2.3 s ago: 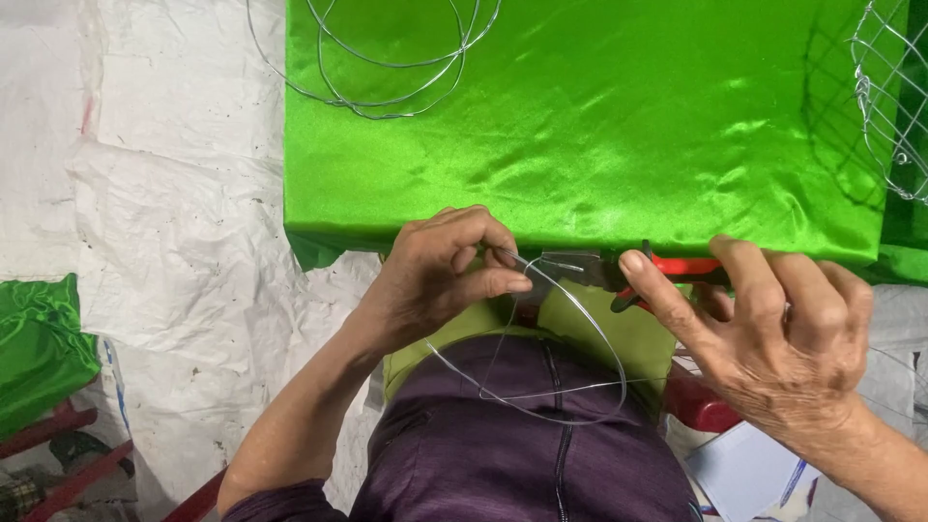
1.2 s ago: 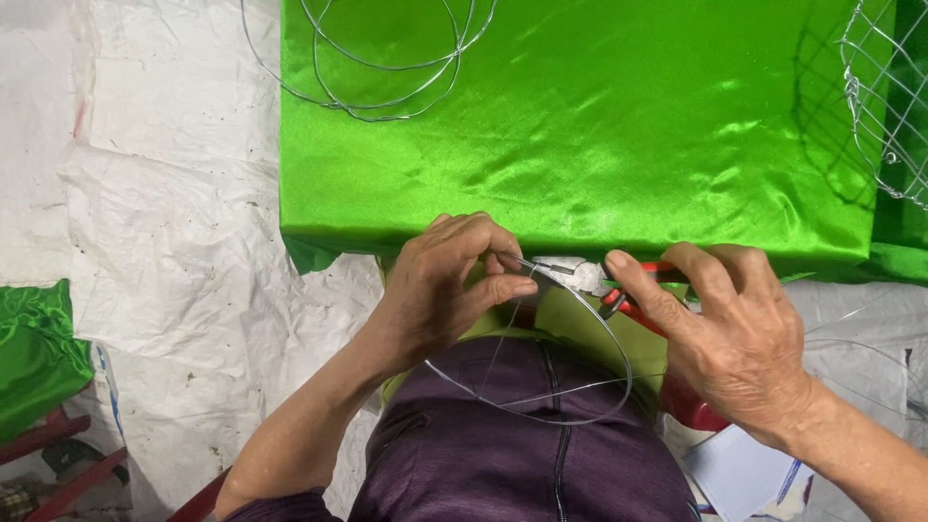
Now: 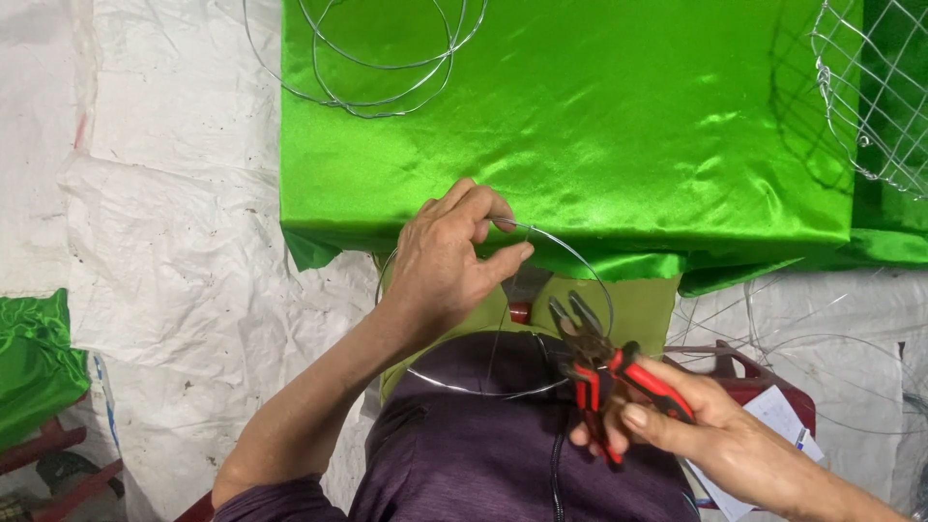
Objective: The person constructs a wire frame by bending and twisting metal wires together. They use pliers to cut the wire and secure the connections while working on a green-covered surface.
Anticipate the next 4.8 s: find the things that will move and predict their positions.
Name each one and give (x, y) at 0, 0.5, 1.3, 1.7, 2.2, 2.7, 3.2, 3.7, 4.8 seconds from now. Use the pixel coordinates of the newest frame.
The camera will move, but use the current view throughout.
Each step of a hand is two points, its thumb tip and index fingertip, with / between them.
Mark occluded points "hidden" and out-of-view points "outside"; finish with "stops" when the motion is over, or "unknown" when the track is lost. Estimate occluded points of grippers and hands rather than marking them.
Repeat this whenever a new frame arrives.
red-handled pliers: (602, 362) (588, 314) (582, 303) (607, 309) (599, 306) (609, 328) (611, 217) (667, 214) (693, 261)
round wire ring: (496, 309) (497, 322) (481, 320) (489, 325) (487, 328) (488, 331) (493, 329) (542, 291) (546, 272)
bent wire strand with hooked tip: (489, 384) (473, 390) (488, 404) (483, 403) (480, 404) (468, 404) (474, 412) (497, 420) (482, 404)
left hand: (523, 250)/(504, 235) (532, 264)/(549, 244) (516, 269)/(518, 253) (530, 272)/(530, 263) (527, 281)/(519, 291) (529, 279)/(523, 286) (542, 289)/(534, 285) (528, 225)/(560, 194) (558, 219)/(577, 215)
right hand: (620, 408)/(578, 391) (608, 364)/(573, 342) (603, 353)/(572, 326) (620, 355)/(599, 292) (611, 352)/(597, 276) (619, 373)/(609, 297) (584, 286)/(606, 201) (620, 281)/(639, 224) (627, 301)/(676, 233)

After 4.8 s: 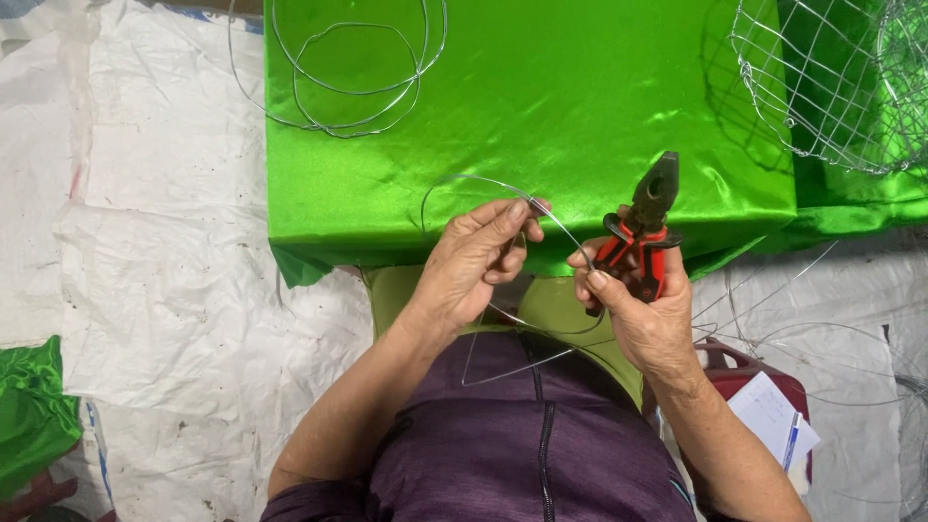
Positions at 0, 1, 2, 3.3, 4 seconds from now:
red-handled pliers: (642, 232) (747, 154) (762, 244) (744, 282) (687, 302)
round wire ring: (515, 255) (544, 223) (610, 120) (651, 171) (584, 178)
bent wire strand with hooked tip: (464, 383) (484, 362) (536, 276) (537, 285) (516, 302)
left hand: (519, 205)/(538, 202) (574, 253)/(594, 242) (685, 185)/(685, 189) (672, 254)/(663, 250) (618, 281)/(612, 274)
right hand: (590, 276)/(625, 208) (743, 220)/(721, 138) (782, 283)/(754, 226) (773, 323)/(730, 287) (712, 332)/(682, 339)

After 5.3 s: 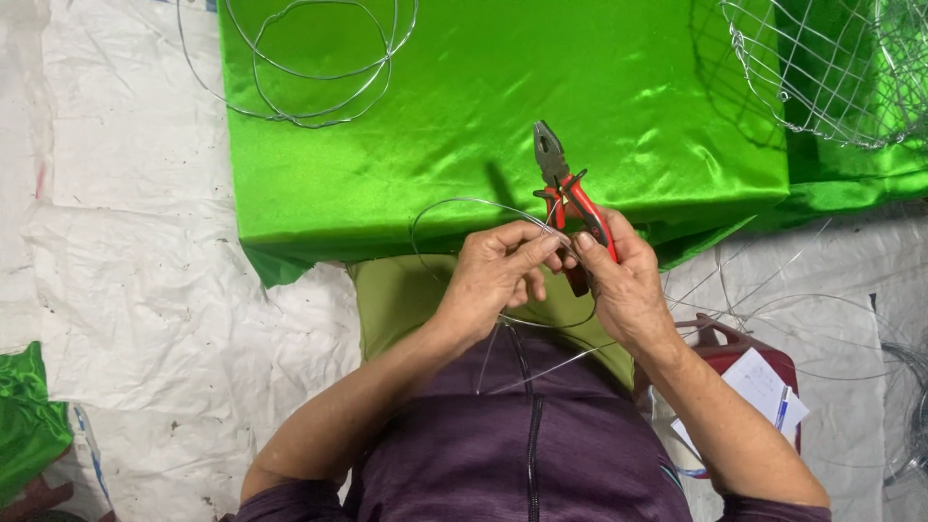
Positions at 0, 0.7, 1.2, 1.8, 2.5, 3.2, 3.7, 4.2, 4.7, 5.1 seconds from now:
red-handled pliers: (564, 191) (629, 35) outside (616, 210) (616, 246) (602, 239) (627, 224) (635, 249) (641, 278) (623, 275)
round wire ring: (503, 262) (536, 155) (569, 118) stops
bent wire strand with hooked tip: (478, 393) (458, 314) (455, 315) (501, 303) (472, 387) (504, 330) (464, 357) (474, 391) (486, 371) (517, 347)
left hand: (554, 236)/(563, 242) (501, 124)/(511, 112) (506, 124)/(517, 120) (534, 183)/(530, 172) (524, 224)/(520, 226) (530, 221)/(525, 224) (511, 209)/(515, 213) (530, 259)/(532, 263) (541, 252)/(546, 246) (544, 253)/(544, 247)
right hand: (576, 236)/(575, 202) (626, 90)/(638, 79) (703, 56)/(716, 52) (598, 274)/(620, 278) (600, 310)/(614, 304) (594, 320)/(636, 321) (612, 298)/(631, 294) (625, 316)/(635, 330) (632, 365)/(676, 368) (617, 365)/(658, 363)

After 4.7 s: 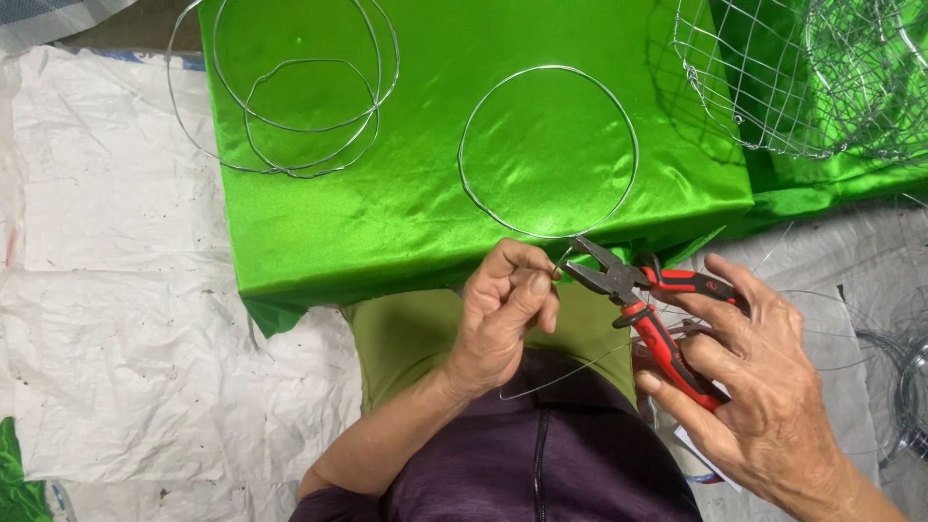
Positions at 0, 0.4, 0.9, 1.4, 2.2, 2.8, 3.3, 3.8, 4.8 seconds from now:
red-handled pliers: (638, 293) (621, 292) (642, 273) (586, 282) (541, 243) (504, 278) (504, 279) (594, 207) (578, 78)
bent wire strand with hooked tip: (503, 397) (530, 371) (500, 411) (484, 409) (467, 416) (438, 431) (451, 430) (457, 423) (505, 326)
left hand: (543, 277)/(547, 271) (546, 278)/(545, 272) (530, 251)/(539, 249) (507, 253)/(515, 249) (458, 247)/(463, 244) (430, 264)/(439, 262) (440, 262)/(451, 267) (451, 244)/(454, 235) (495, 162)/(497, 153)
right hand: (641, 376)/(681, 375) (627, 378)/(664, 372) (640, 346)/(654, 341) (598, 330)/(593, 318) (560, 291)/(551, 291) (519, 324)/(516, 314) (516, 316)/(521, 313) (584, 266)/(584, 245) (617, 108)/(623, 78)

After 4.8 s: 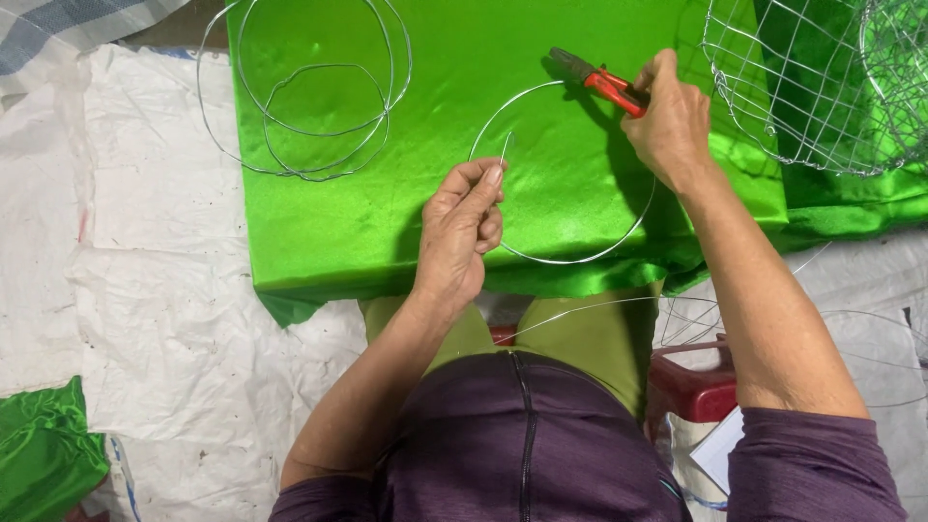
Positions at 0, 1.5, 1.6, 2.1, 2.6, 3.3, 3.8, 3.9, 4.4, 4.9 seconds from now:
red-handled pliers: (602, 83) (669, 326) (668, 339) (725, 357) (739, 300) (608, 368) (591, 344) (593, 346) (601, 351) (588, 378)
round wire ring: (563, 171) (481, 363) (494, 367) (527, 339) (519, 368) (497, 362) (488, 360) (487, 356) (492, 374) (456, 394)
bent wire strand with hooked tip: (496, 344) (435, 508) (440, 508) outside outside outside outside outside outside outside
left hand: (494, 178)/(498, 168) (469, 300)/(483, 284) (467, 306)/(483, 287) (474, 347)/(442, 279) (472, 331)/(467, 314) (499, 342)/(494, 324) (499, 355)/(507, 320) (501, 358)/(509, 326) (498, 347)/(503, 338) (480, 343)/(486, 338)
right hand: (643, 115)/(650, 84) (603, 347)/(658, 352) (607, 353)/(666, 358) (653, 361)/(705, 369) (636, 323)/(691, 344) (622, 426)/(614, 402) (614, 407)/(605, 367) (617, 410)/(614, 365) (631, 416)/(627, 373) (620, 442)/(626, 408)

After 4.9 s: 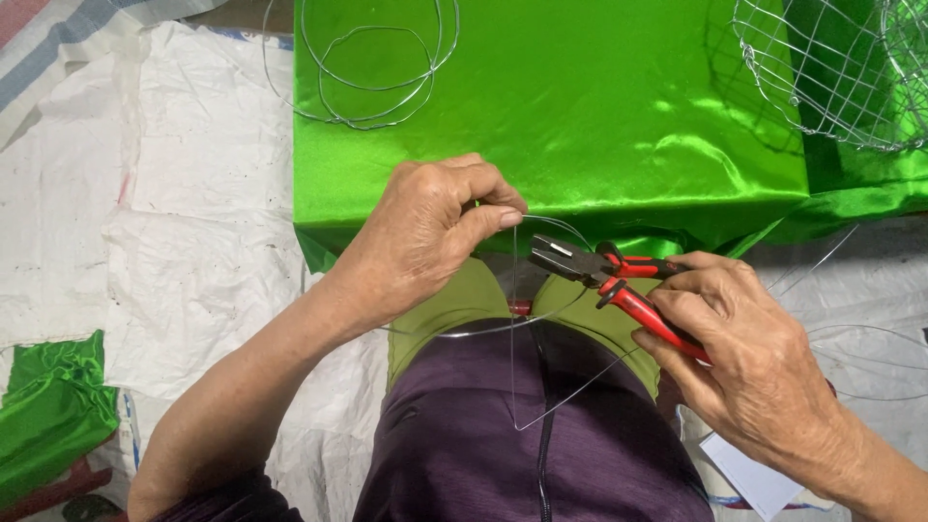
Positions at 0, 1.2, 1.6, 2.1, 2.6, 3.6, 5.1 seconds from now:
red-handled pliers: (612, 277) (589, 277) (587, 276) (587, 267) (584, 281) (598, 203) (671, 70)
round wire ring: (490, 274) (482, 279) (470, 297) (478, 284) (487, 277) (491, 208) (590, 184)
bent wire strand with hooked tip: (518, 428) (515, 424) (515, 422) (515, 421) (516, 424) (576, 427) (571, 409)
left hand: (519, 214)/(523, 216) (521, 230)/(508, 244) (519, 224)/(510, 234) (522, 229)/(512, 243) (523, 244)/(502, 258) (488, 188)/(504, 181) (567, 113)/(606, 81)
right hand: (639, 336)/(647, 303) (623, 318)/(641, 305) (620, 318)/(643, 315) (609, 326)/(639, 313) (614, 324)/(644, 327) (628, 259)/(623, 262) (627, 358)/(625, 258)

